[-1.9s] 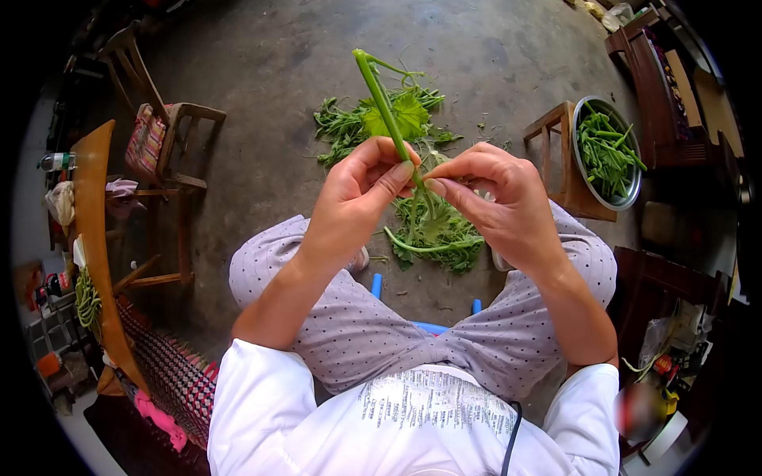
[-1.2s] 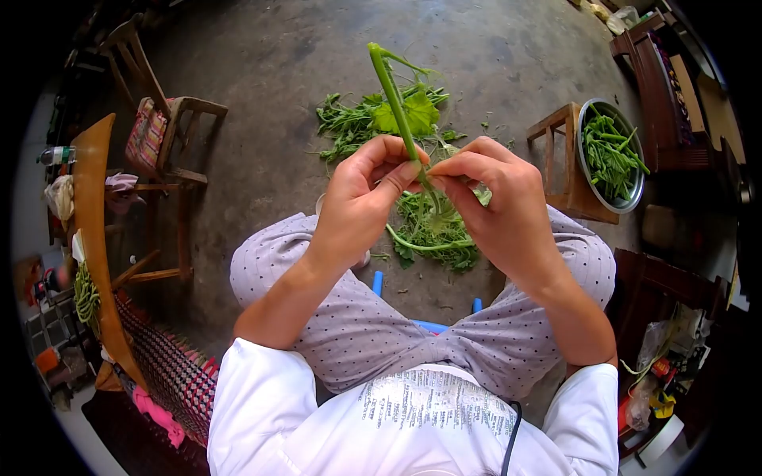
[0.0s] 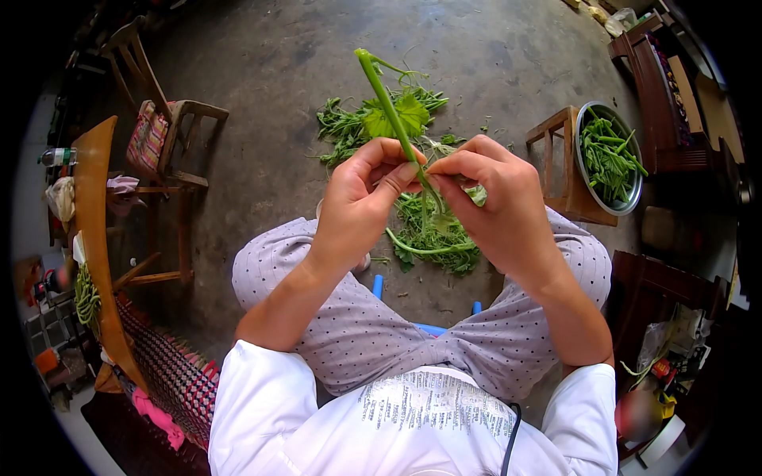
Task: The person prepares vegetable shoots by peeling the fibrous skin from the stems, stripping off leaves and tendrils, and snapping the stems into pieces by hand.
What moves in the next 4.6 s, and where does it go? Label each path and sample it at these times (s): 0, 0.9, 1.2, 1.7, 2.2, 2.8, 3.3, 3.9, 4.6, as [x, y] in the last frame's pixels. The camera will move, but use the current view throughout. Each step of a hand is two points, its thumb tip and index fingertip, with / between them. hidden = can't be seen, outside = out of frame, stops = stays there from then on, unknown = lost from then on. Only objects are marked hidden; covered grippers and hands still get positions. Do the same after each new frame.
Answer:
green leafy vegetable shoot: [407, 149] [409, 148] [406, 142] [402, 144] [443, 182] [408, 162] [411, 158] [406, 152] [405, 146]
right hand: [441, 181]/[439, 172] [445, 183]/[444, 177] [441, 184]/[448, 175] [442, 177]/[446, 174] [573, 85]/[552, 80] [448, 201]/[447, 188] [434, 194]/[434, 186] [430, 184]/[431, 176] [433, 179]/[433, 167]

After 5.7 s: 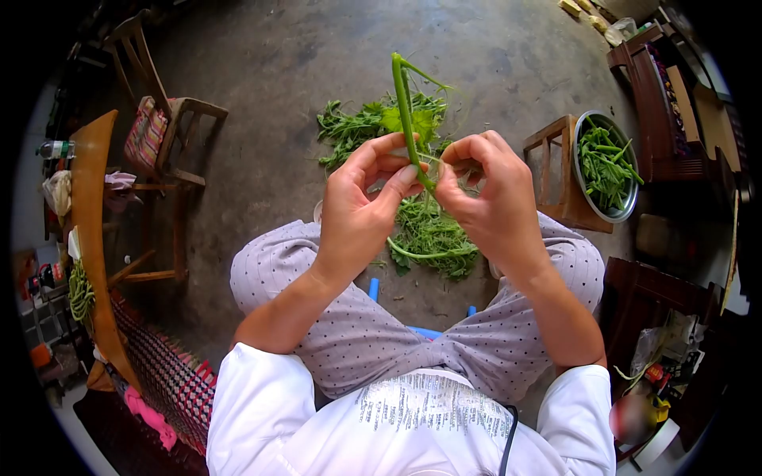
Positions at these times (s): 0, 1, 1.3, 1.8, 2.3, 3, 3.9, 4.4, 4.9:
green leafy vegetable shoot: [412, 148] [462, 203] [454, 180] [424, 177] [437, 174] [425, 174] [430, 160] [428, 153] [405, 169]
bunch of stringy peelings and leaves: hidden [545, 112] [543, 111] [542, 133] [475, 188] [473, 184] [475, 173] [465, 184] [455, 154]
left hand: [415, 168]/[414, 138] [441, 210]/[453, 189] [439, 193]/[452, 199] [418, 188]/[436, 192] [423, 185]/[435, 174] [422, 168]/[425, 152] [420, 171]/[422, 151] [417, 165]/[417, 143] [392, 147]/[398, 131]
right hand: [442, 172]/[448, 162] [587, 98]/[573, 94] [582, 96]/[572, 91] [573, 97]/[555, 96] [490, 140]/[483, 163] [485, 136]/[487, 155] [490, 136]/[470, 131] [494, 137]/[462, 139] [476, 142]/[459, 135]

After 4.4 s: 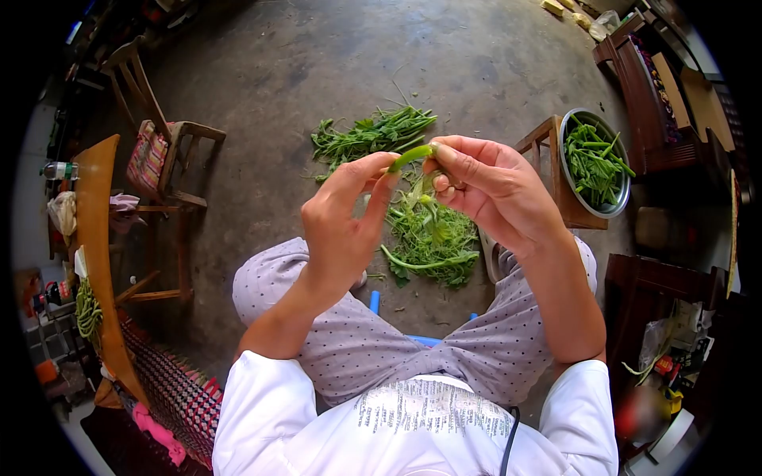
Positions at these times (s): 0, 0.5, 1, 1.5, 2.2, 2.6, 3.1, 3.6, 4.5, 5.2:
green leafy vegetable shoot: [399, 164] [381, 181] [356, 190] [360, 170] [383, 165] [390, 168] [382, 171] [385, 171] [394, 177] [387, 172]
bunch of stringy peelings and leaves: [433, 190] [421, 163] [531, 232] [563, 237] hidden hidden hidden hidden [434, 176] [450, 189]
left hand: [392, 176]/[389, 156] [366, 161]/[374, 146] [342, 150]/[343, 140] [332, 151]/[324, 127] [376, 181]/[362, 139] [379, 177]/[390, 164] [376, 177]/[387, 169] [383, 181]/[386, 172] [388, 188]/[399, 182] [382, 180]/[391, 172]
right hand: [455, 143]/[427, 148] [438, 150]/[425, 146] [604, 187]/[596, 172] [693, 206]/[680, 214] [404, 198]/[404, 193] [400, 192]/[399, 188] [403, 189]/[403, 189] [404, 193]/[407, 196] [451, 142]/[440, 140] [418, 197]/[418, 185]

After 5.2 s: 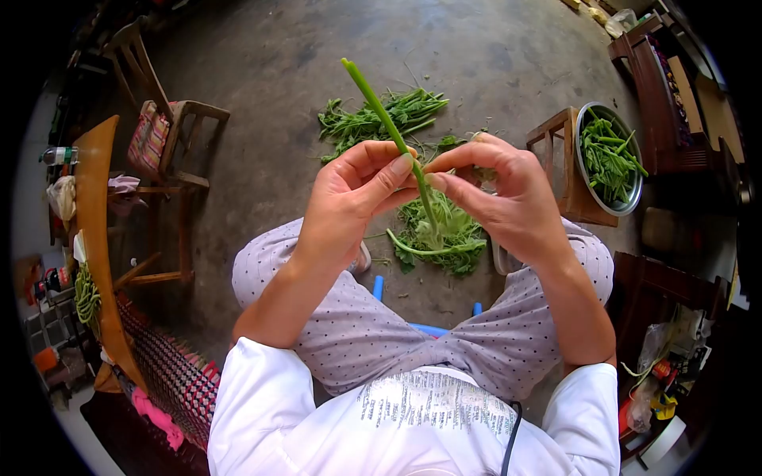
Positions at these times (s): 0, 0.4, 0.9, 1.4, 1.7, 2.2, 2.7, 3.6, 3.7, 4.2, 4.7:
green leafy vegetable shoot: [405, 151] [405, 146] [404, 145] [406, 150] [404, 146] [406, 137] [410, 137] [387, 143] [390, 151] [378, 146] [386, 149]
bunch of stringy peelings and leaves: [474, 174] [458, 177] [460, 166] [536, 115] [474, 176] [461, 178] [459, 172] [475, 149] [476, 144] [590, 94] [479, 183]
left hand: [399, 160]/[409, 152] [404, 162]/[407, 151] [409, 164]/[416, 152] [404, 164]/[416, 157] [403, 160]/[412, 147] [409, 162]/[408, 142] [415, 162]/[412, 141] [396, 152]/[399, 143] [392, 151]/[396, 143] [379, 148]/[386, 139] [396, 159]/[398, 139]
right hand: [439, 180]/[438, 167] [428, 180]/[432, 172] [435, 167]/[441, 155] [584, 87]/[567, 87] [437, 174]/[435, 165] [431, 176]/[431, 167] [431, 171]/[441, 163] [451, 148]/[455, 146] [475, 131]/[474, 129] [652, 105]/[628, 79] [441, 192]/[436, 164]

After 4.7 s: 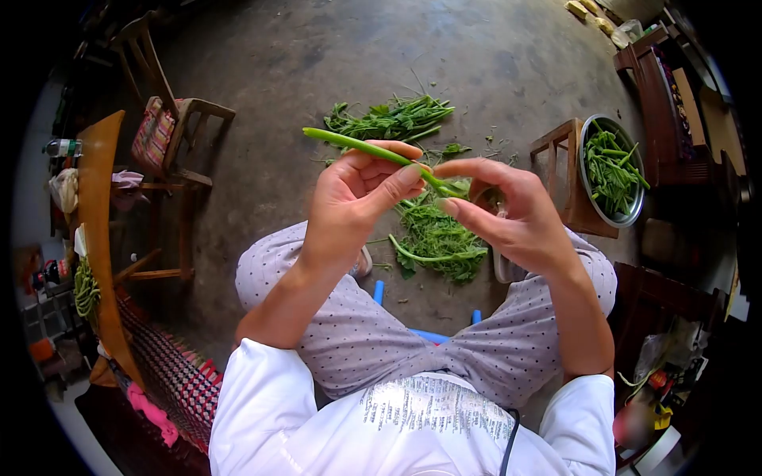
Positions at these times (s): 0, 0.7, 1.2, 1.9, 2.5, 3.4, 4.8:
green leafy vegetable shoot: [399, 159] [420, 175] [439, 166] [417, 177] [451, 172] [269, 128] [410, 187]
short green stem piece: hidden hidden hidden hidden [313, 156] [243, 159] [357, 201]
bunch of stringy peelings and leaves: [488, 196] hidden hidden hidden [495, 178] hidden [451, 184]
left hand: [408, 170]/[411, 150] [406, 180]/[415, 153] [421, 174]/[422, 160] [354, 125]/[370, 115] [353, 151]/[351, 134] [234, 115]/[245, 95] [392, 156]/[409, 151]
right hand: [452, 204]/[447, 176] [455, 192]/[453, 179] [460, 185]/[466, 180] [438, 188]/[444, 181] [458, 167]/[458, 168] [469, 200]/[470, 188] [483, 209]/[484, 199]

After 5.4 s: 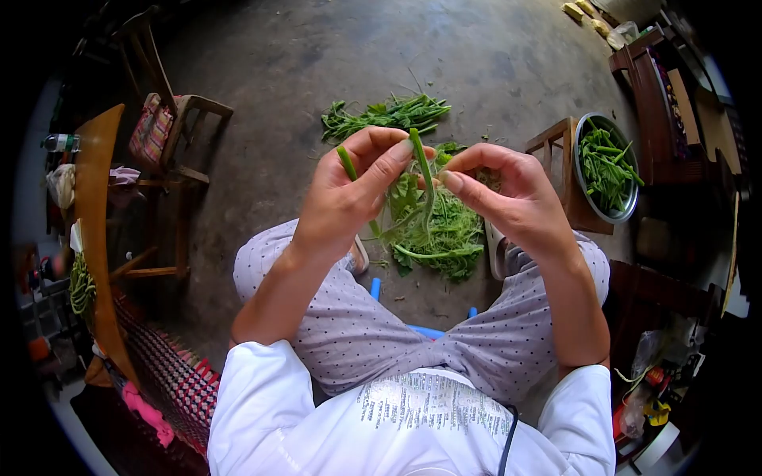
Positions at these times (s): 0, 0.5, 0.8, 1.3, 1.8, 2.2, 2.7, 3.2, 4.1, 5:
green leafy vegetable shoot: [424, 176] [422, 166] [426, 163] [430, 164] [432, 165] [435, 173] [438, 173] [428, 171] [442, 151] [435, 194]
short green stem piece: [358, 187] [357, 180] [365, 181] [368, 180] [369, 184] [375, 184] [373, 189] [374, 187] [362, 171] [387, 212]
bunch of stringy peelings and leaves: [486, 178] [478, 180] [482, 178] [486, 178] [482, 181] [485, 166] [489, 154] [489, 181] [490, 172] [533, 116]
left hand: [398, 141]/[411, 133] [403, 149]/[401, 130] [422, 166]/[414, 135] [426, 167]/[418, 136] [428, 166]/[417, 142] [435, 175]/[426, 143] [424, 169]/[425, 144] [419, 162]/[422, 150] [416, 159]/[397, 135] [432, 194]/[443, 175]
right hand: [450, 180]/[447, 178] [441, 186]/[437, 185] [445, 175]/[441, 178] [447, 176]/[446, 180] [447, 178]/[447, 176] [462, 162]/[467, 157] [517, 135]/[497, 129] [451, 181]/[445, 176] [459, 171]/[463, 165] [580, 99]/[560, 94]

